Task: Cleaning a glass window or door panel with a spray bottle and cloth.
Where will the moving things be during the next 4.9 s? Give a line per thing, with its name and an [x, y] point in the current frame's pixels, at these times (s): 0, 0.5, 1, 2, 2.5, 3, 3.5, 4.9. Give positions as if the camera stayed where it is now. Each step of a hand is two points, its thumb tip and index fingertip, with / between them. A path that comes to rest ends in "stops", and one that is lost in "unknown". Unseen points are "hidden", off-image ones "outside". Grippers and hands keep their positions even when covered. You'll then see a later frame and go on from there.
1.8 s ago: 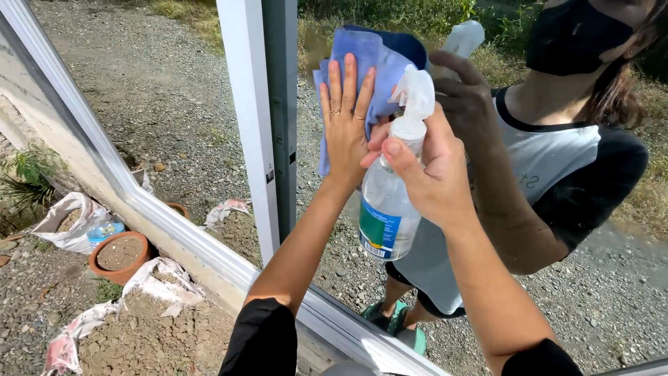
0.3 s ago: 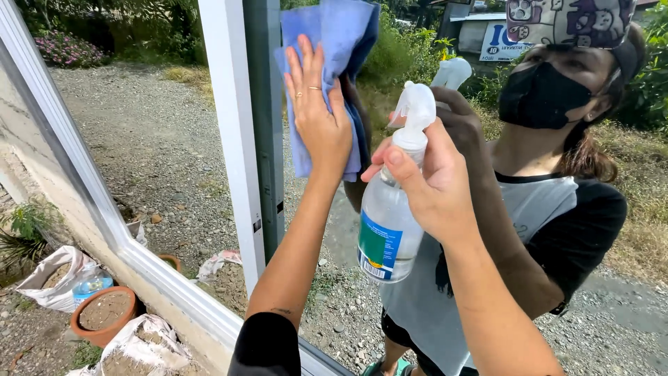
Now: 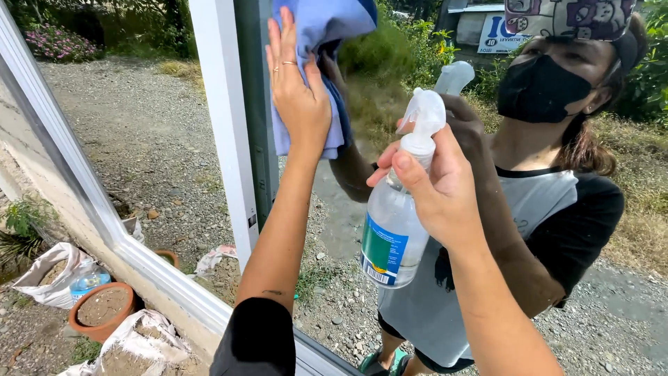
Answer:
blue cleaning cloth: [318, 52] [404, 119] [431, 53] [554, 151] [568, 75] [607, 104] [624, 90] outside
clear spray bottle with blue-green label: [403, 202] [451, 215] [510, 237] [598, 267] [606, 261] [652, 295] [663, 326] outside
left hand: [315, 67]/[307, 25] [404, 137]/[420, 101] [428, 76]/[448, 25] [580, 187]/[627, 160] [561, 101]/[592, 56] [605, 131]/[646, 99] [618, 114]/[652, 80] outside
right hand: [399, 156]/[400, 127] [450, 170]/[451, 141] [515, 189]/[524, 149] [620, 219]/[634, 172] [623, 204]/[630, 165] outside outside outside

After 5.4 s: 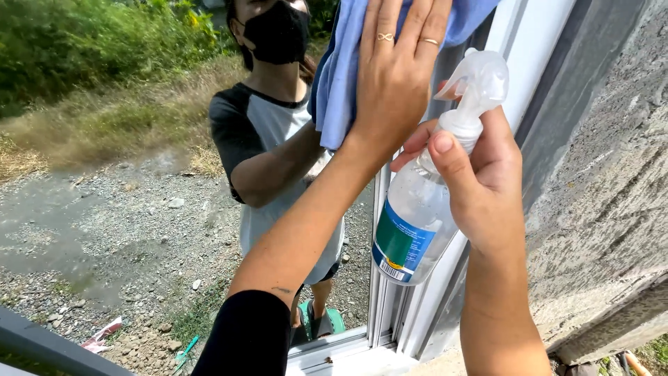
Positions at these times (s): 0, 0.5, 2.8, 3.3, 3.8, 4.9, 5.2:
blue cleaning cloth: [381, 42] [400, 50] hidden hidden hidden [411, 145] [422, 143]
clear spray bottle with blue-green label: [430, 183] [438, 176] [452, 174] [448, 178] [456, 194] [458, 237] [475, 240]
right hand: [440, 135]/[442, 91] [446, 125]/[448, 88] [458, 116]/[458, 87] [455, 124]/[454, 97] [465, 141]/[454, 118] [463, 188]/[457, 154] [476, 195]/[474, 154]

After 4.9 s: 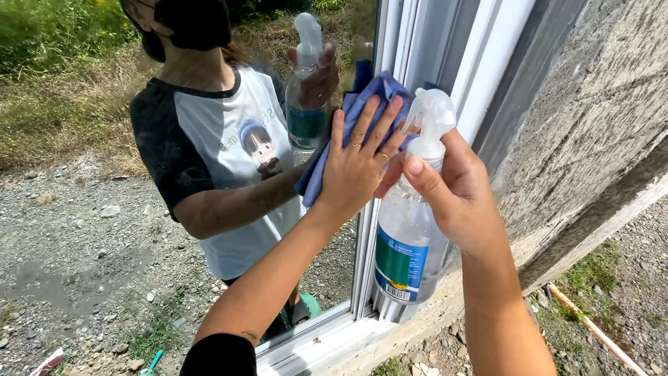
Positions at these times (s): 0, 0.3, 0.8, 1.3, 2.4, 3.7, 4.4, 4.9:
blue cleaning cloth: [360, 125] [370, 123] [385, 104] [379, 60] outside outside outside [375, 7]
clear spray bottle with blue-green label: [412, 209] [427, 210] [420, 215] [406, 163] [390, 84] [395, 113] [398, 118] [401, 113]
left hand: [397, 151]/[411, 112] [396, 149]/[408, 116] [411, 129]/[415, 89] [417, 87]/[409, 37] [420, 11]/outside [406, 3]/outside outside outside
right hand: [411, 162]/[404, 130] [424, 167]/[419, 128] [428, 180]/[422, 138] [402, 121]/[400, 82] [393, 27]/[399, 3] [401, 65]/[410, 33] [402, 68]/[413, 32] [409, 65]/[422, 27]

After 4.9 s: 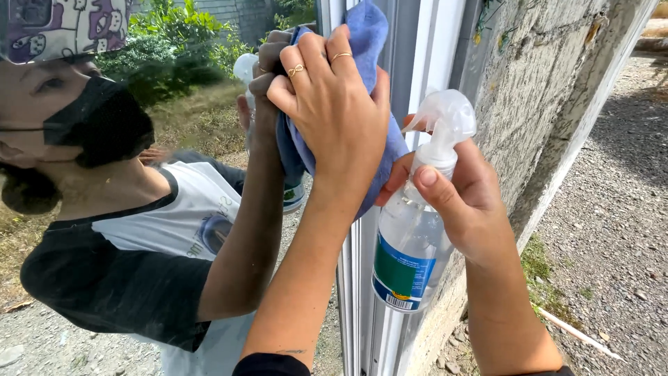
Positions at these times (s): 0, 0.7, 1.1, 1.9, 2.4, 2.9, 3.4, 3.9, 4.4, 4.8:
blue cleaning cloth: [350, 104] [366, 150] [401, 140] [388, 239] [403, 202] [390, 219] [389, 225] [380, 229] [358, 246] [345, 291]
clear spray bottle with blue-green label: [417, 214] [430, 222] [469, 229] [484, 273] [471, 279] [473, 286] [479, 294] [471, 306] [454, 316] [436, 324]
left hand: [380, 70]/[341, 30] [387, 130]/[372, 101] [436, 160]/[420, 109] [405, 243]/[410, 216] [419, 222]/[420, 180] [409, 232]/[404, 198] [415, 235]/[396, 207] [402, 239]/[393, 211] [357, 253]/[357, 226] [347, 283]/[355, 255]
right hand: [421, 172]/[411, 125] [435, 182]/[419, 140] [471, 197]/[447, 165] [480, 245]/[453, 211] [456, 259]/[442, 227] [463, 264]/[445, 233] [476, 272]/[457, 244] [463, 286]/[444, 252] [448, 296]/[425, 260] [431, 306]/[411, 271]

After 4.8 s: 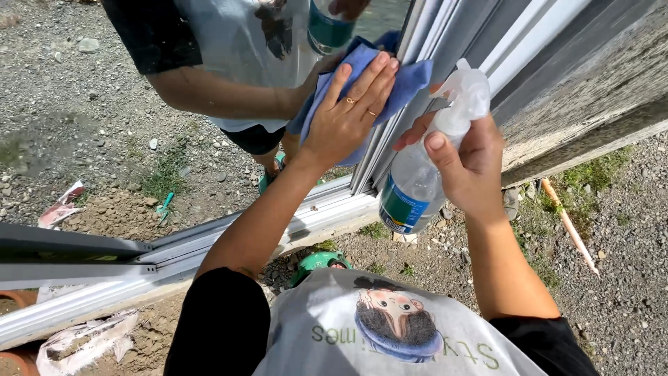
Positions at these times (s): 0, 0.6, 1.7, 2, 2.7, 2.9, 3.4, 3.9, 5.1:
blue cleaning cloth: [360, 96] [319, 87] [147, 76] [196, 113] [73, 123] [20, 150] [1, 162] outside outside
clear spray bottle with blue-green label: [428, 157] [314, 182] [238, 220] [173, 226] [112, 261] [110, 266] [89, 269] [102, 260] [101, 259]
left hand: [367, 90]/[388, 60] [317, 106]/[314, 70] [203, 111]/[132, 70] [222, 151]/[205, 124] [110, 153]/[66, 126] [30, 174]/outside [30, 166]/outside outside outside
right hand: [432, 135]/[437, 95] [300, 175]/[296, 113] [219, 213]/[205, 159] [149, 224]/[126, 166] [78, 266]/[45, 213] [68, 271]/[48, 230] [46, 274]/[16, 235] [56, 263]/[27, 220] [56, 258]/[22, 215]

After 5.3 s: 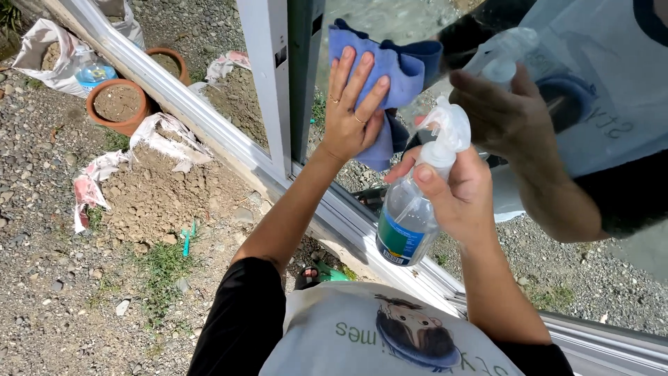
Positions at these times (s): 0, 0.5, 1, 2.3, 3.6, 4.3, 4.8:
blue cleaning cloth: [381, 89] [435, 78] hidden [456, 89] [521, 142] [598, 223] [585, 219]
clear spray bottle with blue-green label: [420, 193] [436, 207] [410, 207] [448, 237] [475, 284] [506, 296] [499, 277]
left hand: [374, 96]/[383, 71] [418, 95]/[447, 80] unknown
right hand: [418, 168]/[423, 122] [439, 189]/[453, 136] [417, 185]/[440, 127] [450, 219]/[479, 170] [493, 276]/[525, 230] [526, 291]/[565, 264] [514, 273]/[549, 254]

